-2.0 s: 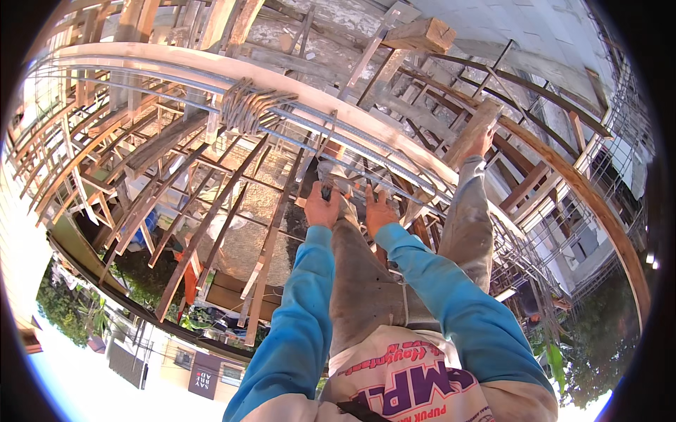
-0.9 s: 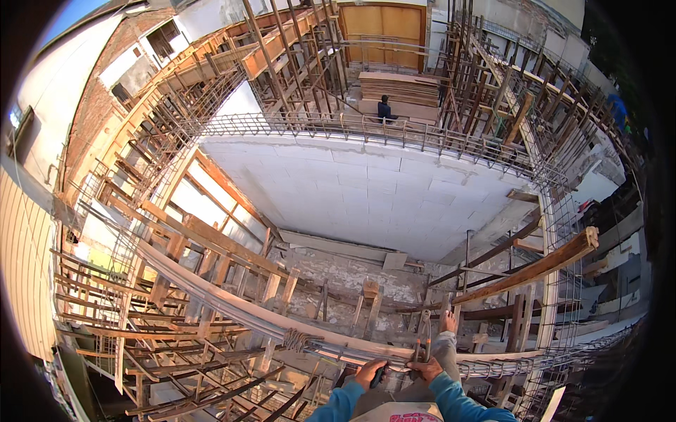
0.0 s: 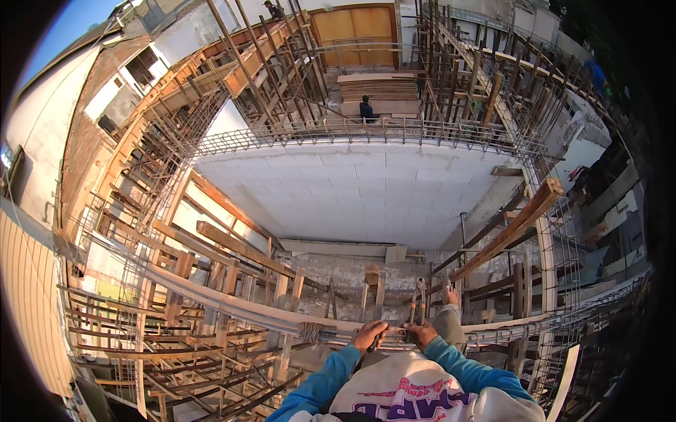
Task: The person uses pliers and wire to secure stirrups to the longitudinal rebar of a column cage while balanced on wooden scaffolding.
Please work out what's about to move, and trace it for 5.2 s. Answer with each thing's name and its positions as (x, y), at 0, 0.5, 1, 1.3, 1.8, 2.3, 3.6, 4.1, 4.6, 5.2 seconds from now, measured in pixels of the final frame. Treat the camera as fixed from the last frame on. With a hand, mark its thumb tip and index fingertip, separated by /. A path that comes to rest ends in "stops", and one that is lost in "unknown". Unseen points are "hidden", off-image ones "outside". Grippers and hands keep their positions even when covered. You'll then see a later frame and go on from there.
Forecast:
long steel tie-wire pliers: (418, 304) (413, 316) (425, 311) (432, 304) (417, 304) (432, 303) (425, 347) (425, 348) (426, 349) (422, 343)
bundle of thin tie wire: (375, 340) (374, 347) (378, 344) (380, 342) (384, 339) hidden (353, 320) stops
left hand: (385, 323)/(389, 329) (388, 334)/(388, 340) (382, 335)/(384, 341) (370, 344)/(371, 350) (391, 339)/(390, 337) (382, 326)/(380, 326) (394, 331)/(391, 329) (392, 334)/(390, 333) (391, 339)/(390, 338) (391, 334)/(388, 332)
right hand: (408, 326)/(408, 323) (406, 337)/(408, 333) (416, 334)/(422, 330) (422, 330)/(428, 326) (406, 329)/(409, 326) (428, 322)/(428, 321) (440, 361)/(436, 346) (438, 365)/(434, 347) (439, 365)/(434, 348) (441, 356)/(436, 341)

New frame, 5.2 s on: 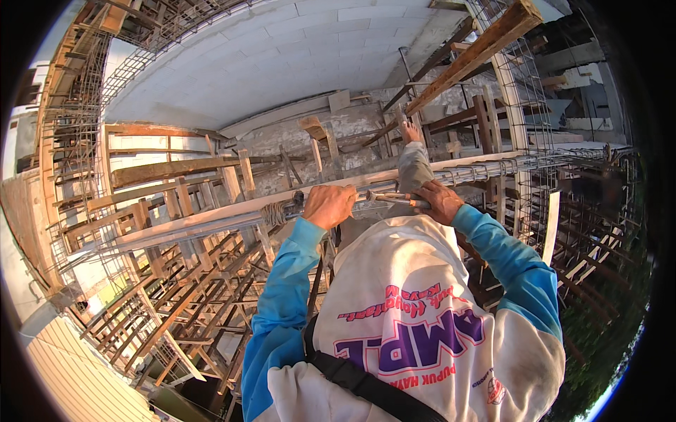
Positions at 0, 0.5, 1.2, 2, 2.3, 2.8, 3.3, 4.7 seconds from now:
long steel tie-wire pliers: (395, 198) (390, 194) (396, 191) (395, 181) (396, 174) (404, 142) (494, 112) (376, 202)
bundle of thin tie wire: (299, 198) (294, 194) (341, 227) (340, 229) (336, 232) (332, 224) (333, 224) (323, 236)
left hand: (355, 198)/(351, 196) (350, 190)/(345, 190) (339, 219)/(339, 221) (376, 229)/(375, 227) (375, 232)/(376, 232) (347, 229)/(353, 233) (323, 210)/(331, 211) (322, 236)/(324, 231)
right hand: (421, 210)/(411, 193) (400, 212)/(407, 202) (401, 210)/(399, 209) (391, 206)/(388, 192) (390, 200)/(387, 186) (395, 161)/(391, 154) (488, 120)/(483, 115) (369, 202)/(369, 201)

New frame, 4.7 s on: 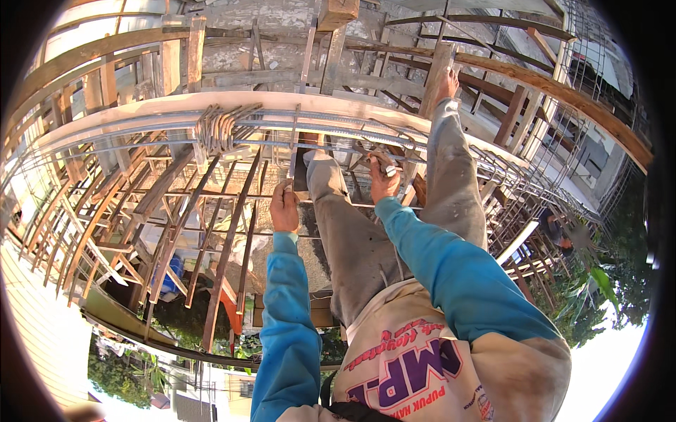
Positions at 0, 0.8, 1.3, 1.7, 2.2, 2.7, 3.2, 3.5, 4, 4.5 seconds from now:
long steel tie-wire pliers: (382, 164) (365, 158) (357, 179) hidden hidden hidden hidden hidden hidden hidden
bundle of thin tie wire: (289, 190) (305, 178) (327, 182) (329, 180) (337, 186) (323, 208) (300, 216) (302, 217) (309, 191) (320, 192)
single strand of tie wire: hidden hidden (332, 162) (354, 136) (374, 129) (315, 151) (297, 155) (288, 155) (297, 141) (301, 132)
left hand: (289, 190)/(293, 181) (307, 175)/(310, 166) (342, 185)/(340, 178) (347, 180)/(347, 165) (335, 187)/(343, 182) (315, 177)/(330, 177) (280, 186)/(285, 179) (273, 189)/(277, 182) (292, 159)/(293, 151) (299, 148)/(301, 140)
right hand: (374, 159)/(373, 156) (362, 165)/(372, 155) (336, 144)/(332, 152) (375, 99)/(364, 103) (399, 82)/(389, 83) (315, 118)/(311, 125) (298, 125)/(313, 117) (297, 126)/(306, 127) (297, 127)/(308, 129) (297, 120)/(317, 132)

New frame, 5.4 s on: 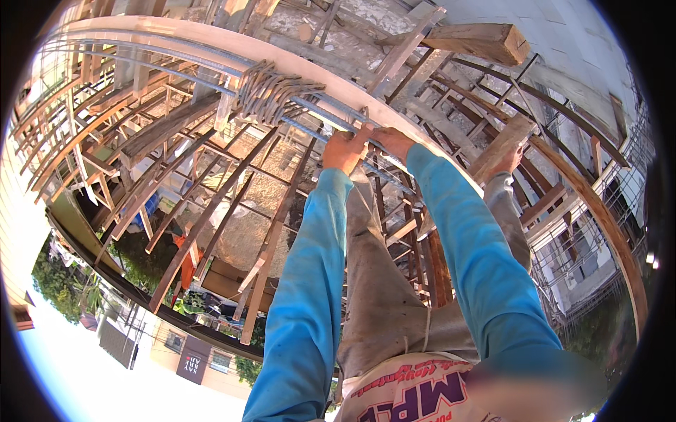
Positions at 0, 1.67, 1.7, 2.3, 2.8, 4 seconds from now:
bundle of thin tie wire: hidden (219, 101) (226, 102) (257, 135) (283, 133) (271, 139)
left hand: (366, 130)/(360, 144) (246, 93)/(230, 101) (245, 91)/(229, 100) (272, 123)/(259, 119) (295, 125)/(286, 123) (284, 129)/(273, 123)
right hand: (363, 128)/(366, 142) (356, 133)/(355, 151) (356, 133)/(355, 151) (354, 135)/(351, 151) (358, 132)/(357, 148) (357, 131)/(360, 151)

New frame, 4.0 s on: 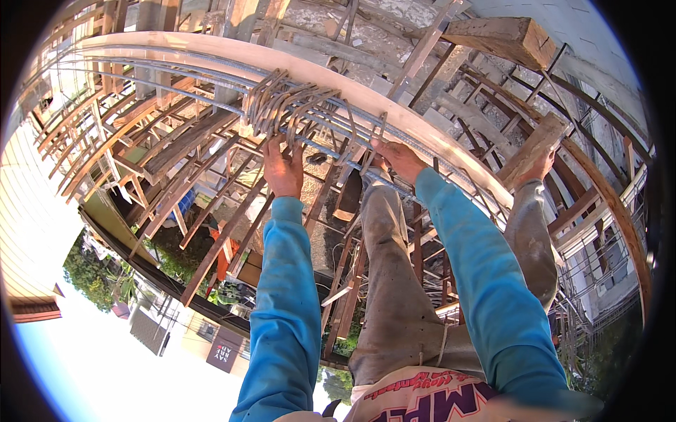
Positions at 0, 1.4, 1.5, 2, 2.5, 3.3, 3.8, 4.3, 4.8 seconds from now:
bundle of thin tie wire: (285, 153) (281, 142) (287, 149) (281, 145) (258, 146) (255, 122) (283, 138) (310, 154) (337, 171)
bunch of rectangular steel stirrups: (283, 108) (288, 109) (291, 111) (291, 111) (287, 112) (296, 114) (298, 115) (306, 111) (304, 115)
left hand: (298, 142)/(286, 137) (287, 133)/(277, 122) (290, 136)/(277, 131) (284, 135)/(283, 134) (266, 127)/(259, 131) (273, 113)/(257, 116) (284, 117)/(270, 114) (289, 113)/(275, 108) (359, 167)/(341, 167)

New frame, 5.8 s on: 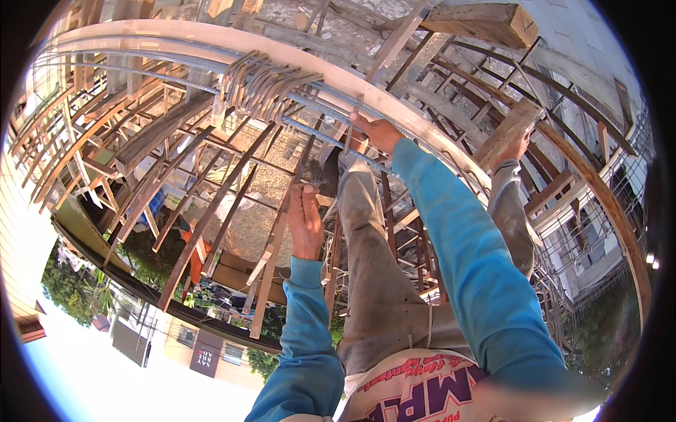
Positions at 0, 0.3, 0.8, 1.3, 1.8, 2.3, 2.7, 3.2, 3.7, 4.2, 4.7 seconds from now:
bundle of thin tie wire: (313, 175) (331, 173) (323, 166) (328, 189) (328, 185) (328, 170) hidden hidden hidden hidden hidden
single strand of tie wire: (350, 124) (348, 146) (348, 139) (359, 137) (358, 136) (351, 132) (349, 121) (354, 120) (358, 121) (356, 119) (360, 125)
left hand: (304, 187)/(312, 188) (340, 173)/(343, 175) (341, 153)/(342, 160) (366, 153)/(361, 153) (350, 158)/(356, 156) (327, 162)/(334, 158) (335, 124)/(333, 123) (360, 124)/(348, 139) (363, 119)/(359, 129) (347, 125)/(343, 126) (358, 122)/(355, 127)
right hand: (352, 114)/(365, 142) (355, 113)/(366, 135) (357, 118)/(368, 130) (363, 120)/(362, 125) (373, 111)/(365, 123) (370, 110)/(367, 109) (356, 112)/(354, 109) (349, 105)/(351, 113) (363, 109)/(364, 111) (366, 105)/(368, 109) (369, 117)/(364, 121)

